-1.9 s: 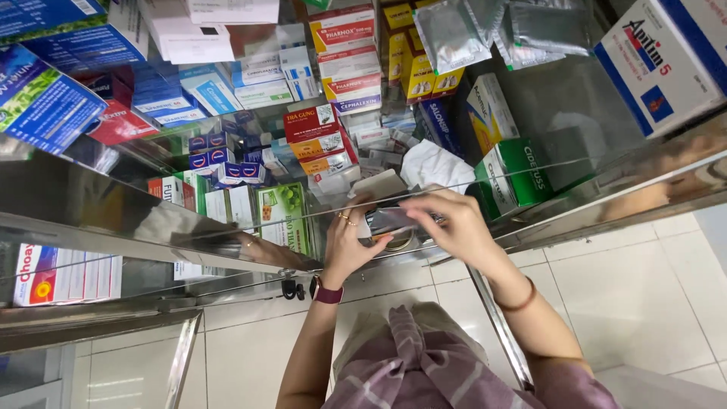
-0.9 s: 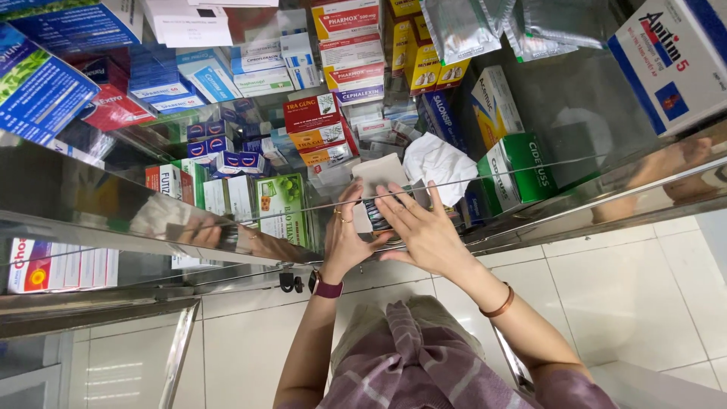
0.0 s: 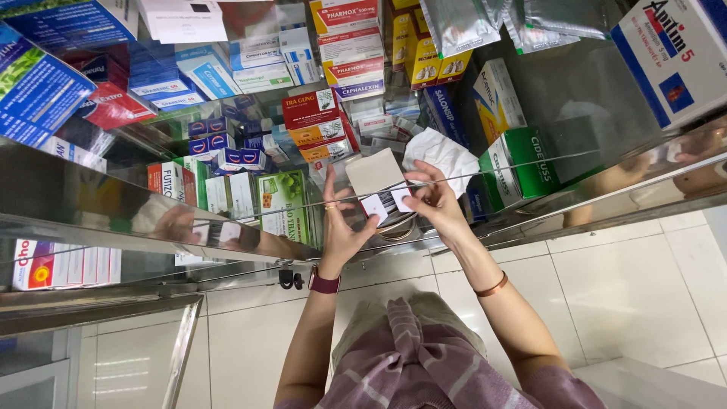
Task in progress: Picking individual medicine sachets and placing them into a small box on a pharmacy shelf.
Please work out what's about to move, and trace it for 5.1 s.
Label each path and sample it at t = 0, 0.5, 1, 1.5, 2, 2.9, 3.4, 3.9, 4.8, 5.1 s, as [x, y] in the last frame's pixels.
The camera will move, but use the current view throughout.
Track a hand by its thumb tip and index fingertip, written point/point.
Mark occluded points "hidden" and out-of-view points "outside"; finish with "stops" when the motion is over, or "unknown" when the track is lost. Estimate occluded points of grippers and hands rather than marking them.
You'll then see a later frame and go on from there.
red Tra Gung tea box: [386, 202] [390, 207] [389, 206] [388, 207] [333, 169] [321, 169] stops
left hand: [378, 218]/[333, 173] [370, 216]/[364, 189] [379, 223]/[368, 192] [374, 219]/[367, 193] [363, 223]/[320, 191] [361, 221]/[326, 194] [371, 219]/[334, 190] [369, 220]/[333, 190] [374, 225]/[343, 191] [355, 220]/[337, 195]
right hand: [407, 202]/[415, 164] [415, 209]/[403, 204] [406, 220]/[402, 206] [402, 232]/[403, 210] [352, 189]/[348, 162] [394, 106]/outside outside unknown

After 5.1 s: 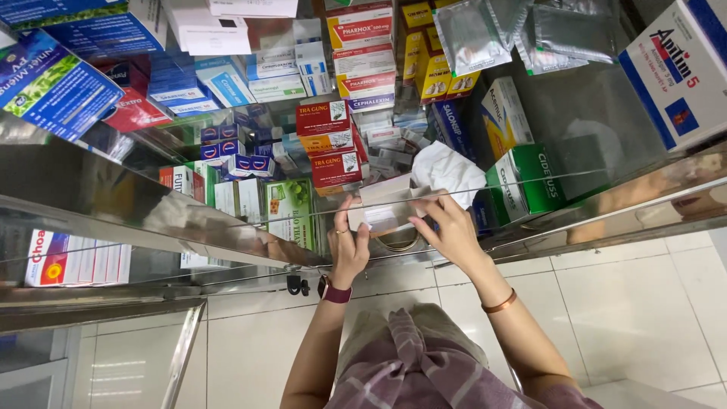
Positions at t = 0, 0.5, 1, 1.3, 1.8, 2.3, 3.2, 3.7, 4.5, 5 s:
white and orange medicine box: [384, 208] [392, 211] [400, 212] [397, 209] [396, 211] [391, 213] [390, 212] [400, 212] [396, 216] [393, 217]
silver foil sachet: [573, 31] [573, 31] [573, 31] [583, 28] [573, 229] [400, 204] hidden hidden hidden hidden
silver foil sachet: [548, 58] [548, 58] [548, 58] [548, 58] [548, 58] [548, 58] [548, 58] [536, 98] [401, 207] [400, 206]
left hand: [366, 223]/[349, 198] [398, 240]/[376, 197] [400, 242]/[384, 204] [400, 241]/[383, 204] [398, 243]/[382, 207] [400, 240]/[375, 198] [399, 245]/[384, 211] stops
right hand: [412, 224]/[415, 207] [421, 219]/[422, 188] [549, 139]/[575, 111] [524, 80]/[570, 26] [553, 224]/[640, 175] [409, 214]/[398, 204] [407, 266]/[408, 243] [510, 192]/[557, 100] [415, 208]/[416, 201] [419, 203]/[419, 201]

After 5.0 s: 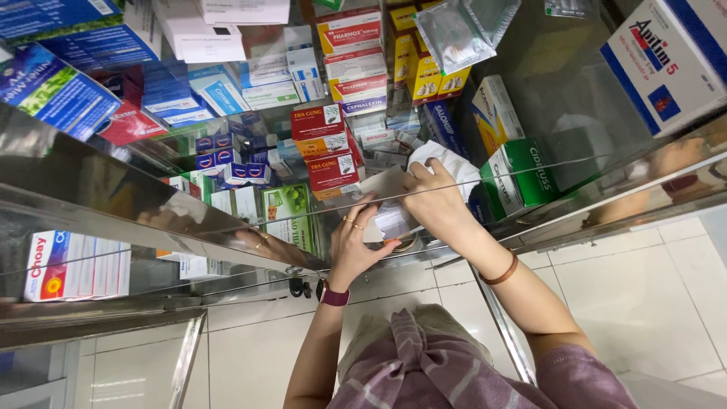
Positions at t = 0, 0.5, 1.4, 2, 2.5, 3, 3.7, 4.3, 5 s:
silver foil sachet: [454, 36] [454, 36] [465, 248] [394, 208] hidden hidden hidden hidden hidden
silver foil sachet: [495, 17] [495, 17] [495, 17] [495, 17] [495, 17] [474, 51] [408, 211] [402, 212] hidden
right hand: [413, 201]/[414, 199] [405, 220]/[398, 203] [456, 248]/[455, 224] [407, 210]/[401, 201] [455, 320]/[420, 256] [437, 170]/[461, 49] [430, 205]/[429, 190] [415, 211]/[419, 206] [459, 305]/[446, 239]

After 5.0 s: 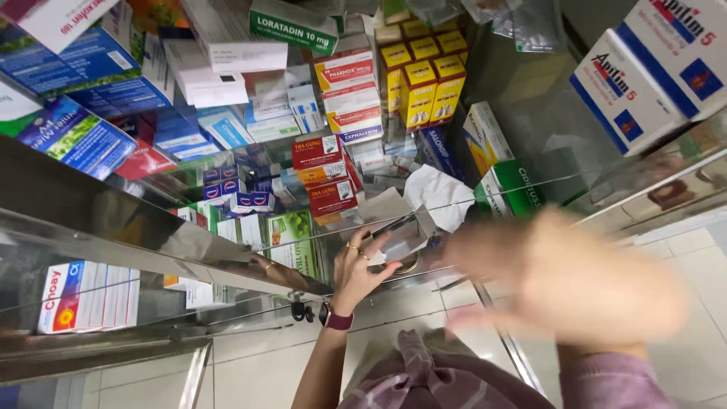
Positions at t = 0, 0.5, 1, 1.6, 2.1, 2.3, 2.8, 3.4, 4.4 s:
bunch of silver foil sachets: [500, 14] outside [438, 17] [450, 57] [449, 56] [438, 64] [433, 89] stops
silver foil sachet: hidden hidden hidden [385, 107] [385, 107] [385, 107] [341, 154] [388, 247] [392, 235]
right hand: [454, 325]/[439, 263] [348, 8]/outside [398, 34]/outside [440, 1]/outside [440, 4]/outside [404, 32]/[402, 9] [347, 188]/[356, 113] [411, 241]/[395, 228] [402, 273]/[407, 259]

